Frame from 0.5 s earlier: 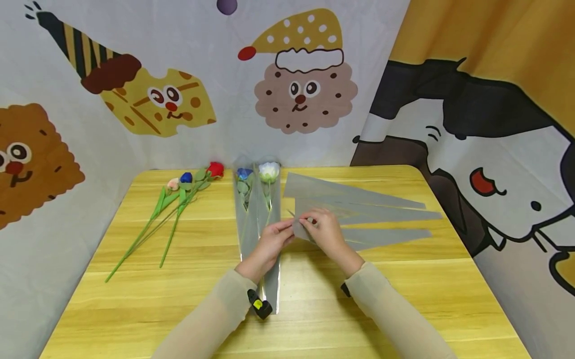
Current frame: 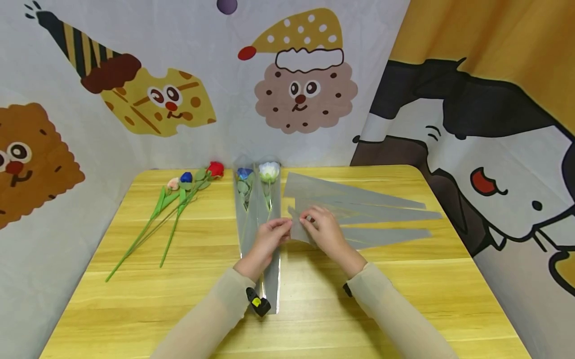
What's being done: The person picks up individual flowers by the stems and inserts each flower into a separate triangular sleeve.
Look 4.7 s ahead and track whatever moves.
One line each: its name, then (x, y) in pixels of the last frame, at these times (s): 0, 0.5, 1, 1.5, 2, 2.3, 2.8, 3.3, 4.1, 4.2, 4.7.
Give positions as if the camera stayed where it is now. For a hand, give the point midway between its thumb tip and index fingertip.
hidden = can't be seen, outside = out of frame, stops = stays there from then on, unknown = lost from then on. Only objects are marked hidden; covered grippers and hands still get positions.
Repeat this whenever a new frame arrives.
red rose: (188, 194) (188, 194) (188, 194) (188, 194) (188, 194) (188, 194) (188, 194) (188, 194) (190, 187) (189, 176) (135, 175)
left hand: (293, 223) (293, 224) (282, 226) (289, 231) (286, 228) (287, 223) (233, 219) (151, 237) (162, 236) (166, 232) (199, 219)
right hand: (301, 220) (300, 224) (304, 221) (301, 222) (303, 218) (302, 219) (308, 219) (314, 221) stops

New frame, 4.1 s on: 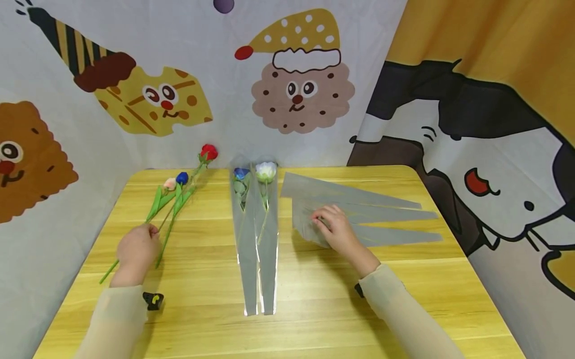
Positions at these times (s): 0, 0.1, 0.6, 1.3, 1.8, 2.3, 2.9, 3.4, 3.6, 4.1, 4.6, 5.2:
gray triangular flower sleeve: (356, 234) (355, 234) (355, 235) (351, 236) (348, 236) stops
red rose: (186, 187) (185, 176) (130, 175) (144, 198) (189, 192) (195, 205) (176, 210) (213, 199) (219, 201) (223, 208) (236, 209) (248, 211)
left hand: (158, 237) (162, 233) (195, 219) (233, 208) (263, 215) (269, 219) (259, 214) (270, 218) (273, 219) (272, 220) (274, 218) (270, 215)
right hand: (313, 221) (312, 221) (311, 221) (304, 223) (300, 223) (297, 224) (300, 222) (297, 222) stops

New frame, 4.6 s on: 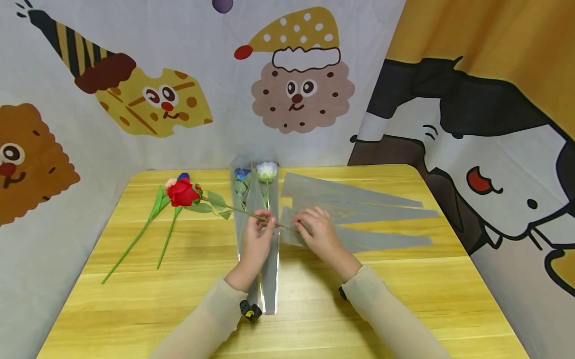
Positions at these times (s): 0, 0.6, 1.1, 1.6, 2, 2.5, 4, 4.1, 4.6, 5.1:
red rose: (235, 209) (248, 211) (255, 211) (258, 211) (259, 211) (266, 212) (267, 214) (268, 214) (273, 217) (273, 218)
left hand: (274, 218) (270, 214) (270, 213) (265, 214) (263, 213) (263, 215) (258, 211) (259, 212) stops

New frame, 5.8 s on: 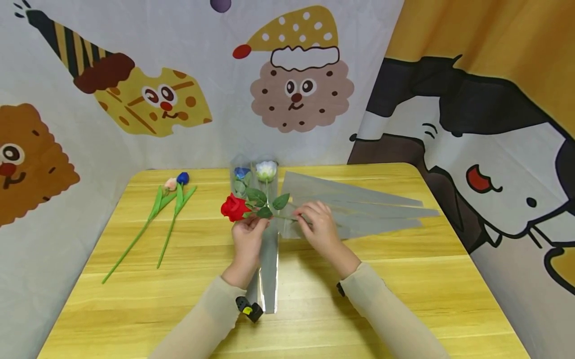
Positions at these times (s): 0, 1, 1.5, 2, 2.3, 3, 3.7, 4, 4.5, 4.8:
red rose: (281, 217) (288, 218) (289, 218) (293, 215) (295, 215) (297, 214) (301, 216) (303, 216) (306, 218) (308, 217)
left hand: (266, 215) (267, 214) (269, 214) (263, 218) (251, 213) (248, 208) (253, 211) (255, 212) (259, 213) (264, 214)
right hand: (296, 216) (293, 216) (293, 214) (296, 212) (298, 212) (298, 211) stops

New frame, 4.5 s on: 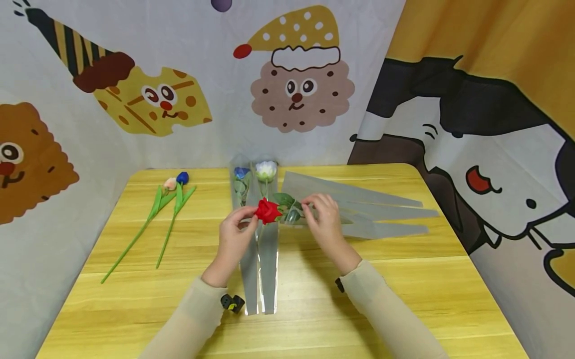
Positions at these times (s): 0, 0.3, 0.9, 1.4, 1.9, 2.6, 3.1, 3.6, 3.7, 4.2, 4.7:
gray triangular flower sleeve: (346, 225) (343, 225) (342, 225) (341, 224) (341, 224) (341, 223) (340, 222) (340, 221) (340, 220) (331, 215) (311, 214)
red rose: (306, 218) (308, 218) (311, 219) (316, 220) (318, 220) (321, 221) (323, 220) (323, 219) (324, 218) (318, 212) (300, 207)
left hand: (259, 213) (264, 214) (269, 215) (274, 215) (277, 216) (277, 220) (280, 221) (285, 232) (284, 228) (272, 220) (253, 201)
right hand: (302, 205) (299, 207) (296, 209) (294, 209) (294, 210) (292, 210) (292, 210) (293, 208) (293, 208) (318, 196) (332, 213)

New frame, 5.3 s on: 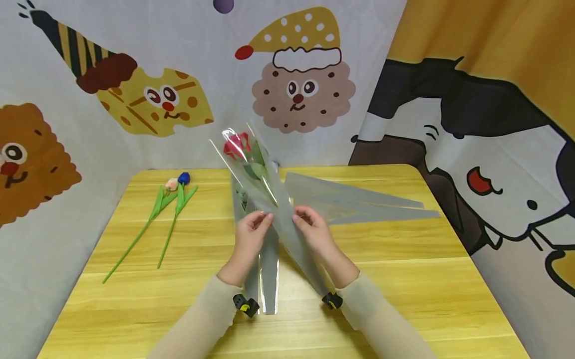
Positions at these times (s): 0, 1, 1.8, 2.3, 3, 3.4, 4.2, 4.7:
gray triangular flower sleeve: (279, 211) (233, 237) stops
red rose: (265, 184) (225, 208) stops
gray triangular flower sleeve: (356, 211) (356, 211) (356, 211) (356, 211) (356, 211) (357, 212) (357, 220) (352, 225)
left hand: (273, 217) (222, 219) (217, 219) (219, 218) (229, 215) (278, 221) (288, 218) (290, 216)
right hand: (293, 215) (246, 252) (241, 262) (244, 266) (309, 228) (322, 212) (316, 216) (305, 223)

